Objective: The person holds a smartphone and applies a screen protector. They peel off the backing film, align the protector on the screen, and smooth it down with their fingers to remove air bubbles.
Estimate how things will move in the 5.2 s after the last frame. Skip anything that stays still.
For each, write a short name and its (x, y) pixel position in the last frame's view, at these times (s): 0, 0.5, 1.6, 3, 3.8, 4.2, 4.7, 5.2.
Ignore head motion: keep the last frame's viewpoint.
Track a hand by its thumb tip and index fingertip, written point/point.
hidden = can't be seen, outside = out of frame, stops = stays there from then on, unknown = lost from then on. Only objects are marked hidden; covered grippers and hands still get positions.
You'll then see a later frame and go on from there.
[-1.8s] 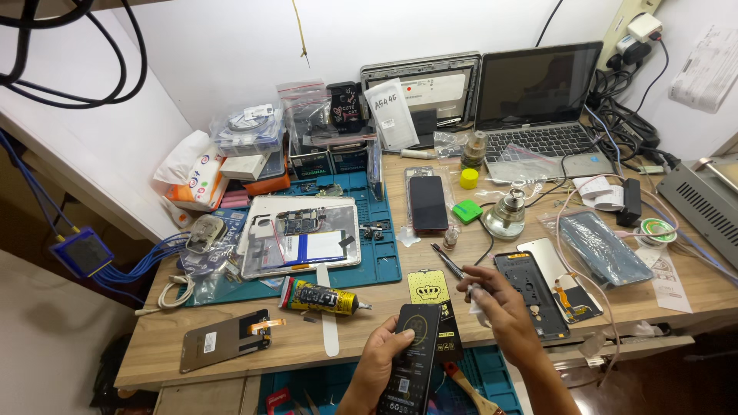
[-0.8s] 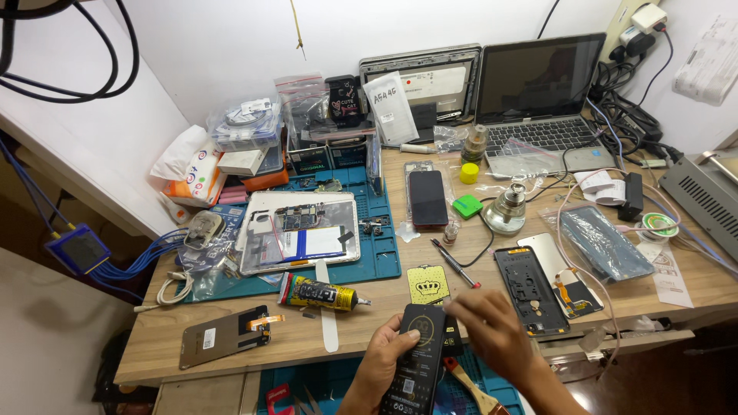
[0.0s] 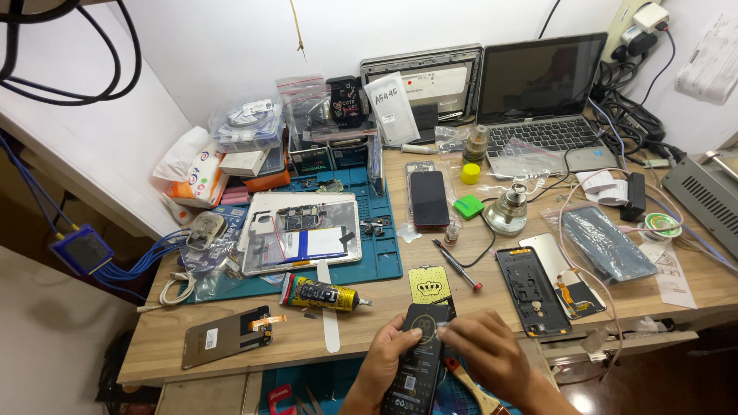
black smartphone with printed screen film: (417, 361) (418, 364) (409, 356) (409, 359) (410, 364) (408, 358) (404, 348) (397, 343)
small white cleaning wad: (441, 329) (465, 284) (434, 311) (429, 344) (441, 305) (421, 387) (423, 342) (434, 402)
left hand: (421, 329)/(430, 316) (423, 331)/(431, 318) (411, 324)/(420, 312) (412, 324)/(422, 314) (415, 327)/(425, 316) (411, 325)/(418, 314) (404, 318)/(411, 309) (395, 315)/(402, 305)
right hand: (458, 346)/(443, 334) (470, 292)/(464, 284) (446, 320)/(435, 312) (443, 358)/(431, 347) (452, 313)/(440, 306) (430, 411)/(419, 393) (441, 349)/(426, 338) outside/(437, 409)

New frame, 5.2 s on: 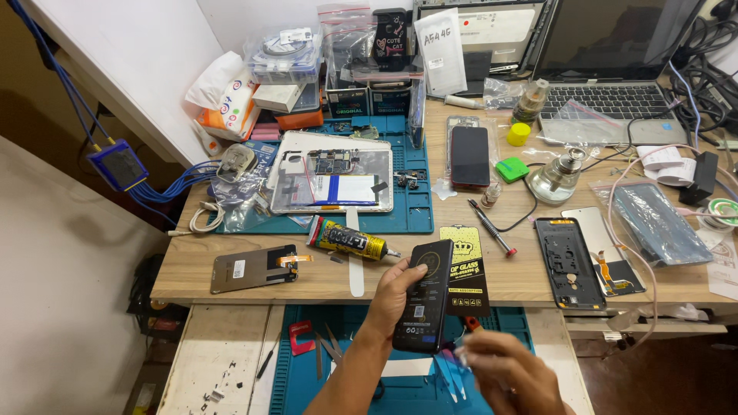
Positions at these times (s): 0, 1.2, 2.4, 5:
black smartphone with printed screen film: (423, 295) (424, 290) (434, 302) (464, 324)
left hand: (425, 268)/(431, 259) (413, 263)/(417, 250) (426, 272)/(432, 253) (474, 315)/(473, 299)
right hand: (475, 370)/(465, 361) (428, 356)/(449, 344) (484, 333)/(451, 290) (532, 357)/(505, 321)

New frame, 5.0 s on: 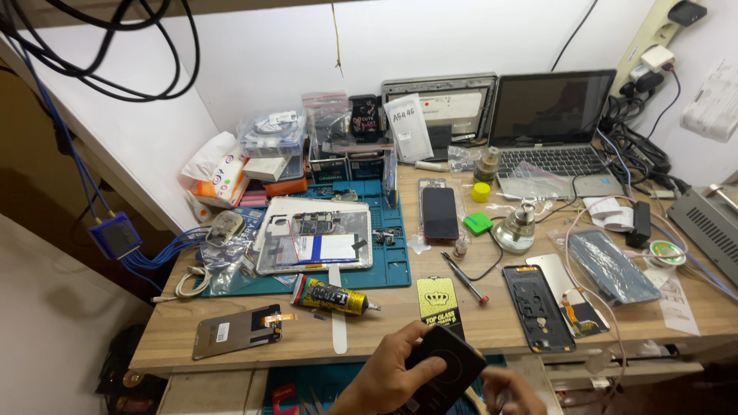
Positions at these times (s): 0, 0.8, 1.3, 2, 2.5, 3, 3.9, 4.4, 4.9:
black smartphone with printed screen film: (438, 371) (452, 321) (439, 327) (413, 339) (405, 342) (398, 348) (402, 342) (386, 346) (383, 344)
small white cleaning wad: hidden (508, 384) (497, 376) (481, 364) (469, 364) (559, 248) (527, 205) (496, 291) (446, 334)
left hand: (446, 361)/(445, 345) (329, 287)/(328, 267) (439, 318)/(432, 301) (417, 337)/(408, 306) (402, 339)/(394, 308) (396, 345)/(390, 314) (400, 346)/(395, 316) (383, 340)/(379, 310) (380, 339)/(376, 308)
right hand: (508, 402)/(482, 368) (493, 336)/(482, 332) (452, 376)/(456, 345) (480, 364)/(474, 348) (469, 368)/(467, 356) (557, 246)/(561, 239) (531, 206)/(526, 205) (491, 296)/(492, 278) (438, 341)/(444, 307)

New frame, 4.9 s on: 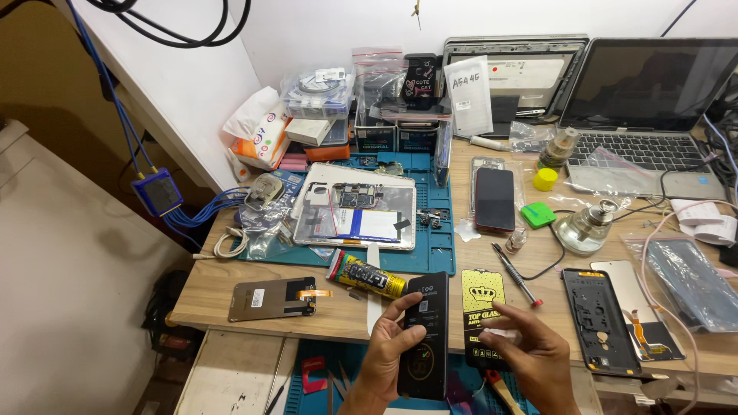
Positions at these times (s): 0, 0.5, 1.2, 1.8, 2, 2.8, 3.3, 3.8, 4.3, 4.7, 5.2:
black smartphone with printed screen film: (424, 335) (432, 348) (431, 346) (431, 346) (431, 345) (435, 349) (432, 342) (430, 336) stops
small white cleaning wad: (494, 334) (470, 318) (480, 328) (457, 341) (454, 350) (460, 335) (457, 347) (450, 365) (449, 389) (459, 365) (443, 390)
left hand: (422, 331)/(419, 296) (433, 339)/(432, 305) (432, 338)/(432, 304) (430, 337)/(432, 305) (433, 338)/(433, 305) (434, 338)/(436, 306) (432, 333)/(433, 302) (430, 330)/(430, 298) stops
right hand: (483, 340)/(495, 305) (478, 329)/(468, 316) (493, 333)/(484, 326) (472, 349)/(458, 339) (475, 353)/(459, 344) (481, 346)/(464, 335) (476, 356)/(459, 347) (464, 376)/(449, 368) (464, 412)/(447, 392) (473, 368)/(462, 360) (453, 407)/(442, 385)

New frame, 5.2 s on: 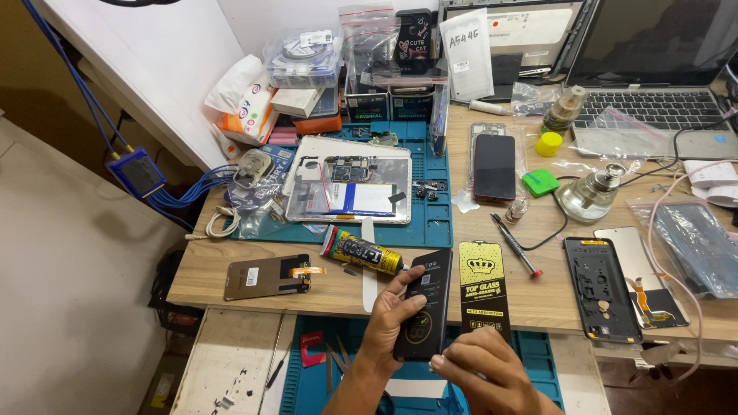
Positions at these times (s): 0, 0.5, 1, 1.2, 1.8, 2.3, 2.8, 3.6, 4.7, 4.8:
black smartphone with printed screen film: (423, 305) (422, 306) (430, 321) (433, 325) (439, 328) (453, 328) (465, 333) (470, 335) (469, 335) (465, 338)
small white cleaning wad: (436, 364) (441, 348) (455, 318) (466, 286) (476, 294) (526, 286) (506, 290) (490, 301) (487, 297) (475, 304)
left hand: (422, 299)/(423, 269) (422, 302)/(420, 270) (429, 313)/(431, 276) (434, 315)/(438, 278) (437, 326)/(442, 286) (456, 338)/(456, 300) (470, 345)/(461, 298) (473, 349)/(468, 308) (473, 347)/(468, 306) (480, 345)/(467, 306)
right hand: (446, 381)/(435, 360) (458, 362)/(442, 350) (472, 332)/(457, 320) (482, 296)/(468, 285) (490, 305)/(479, 296) (530, 294)/(534, 284) (511, 301)/(510, 288) (498, 307)/(495, 301) (493, 304)/(490, 299) (479, 313)/(479, 307)

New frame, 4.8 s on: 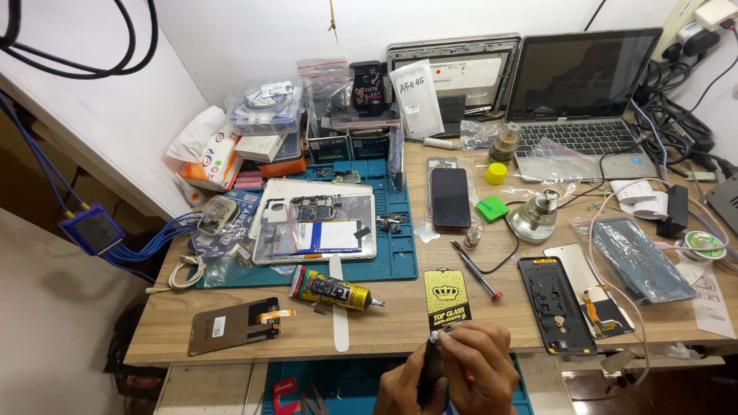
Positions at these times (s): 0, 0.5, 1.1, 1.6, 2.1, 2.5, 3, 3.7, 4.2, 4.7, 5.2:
small white cleaning wad: (436, 335) (452, 323) (439, 333) (432, 345) (454, 320) (430, 340) (440, 338) (478, 350) (473, 328) (458, 327) (455, 324)
left hand: (447, 376)/(432, 338) (443, 374)/(432, 338) (443, 372)/(433, 336) (443, 383)/(435, 338) (437, 380)/(423, 332) (439, 377)/(431, 336) (442, 379)/(435, 340) (434, 390)/(437, 341) (445, 401)/(445, 348) (441, 370)/(429, 348) (445, 379)/(433, 348)
right hand: (440, 345)/(440, 339) (456, 328)/(455, 325) (443, 339)/(443, 337) (446, 359)/(433, 346) (460, 327)/(458, 321) (440, 348)/(432, 339) (449, 350)/(440, 341) (483, 354)/(482, 351) (482, 333)/(475, 327) (465, 336)/(456, 327) (463, 329)/(459, 321)

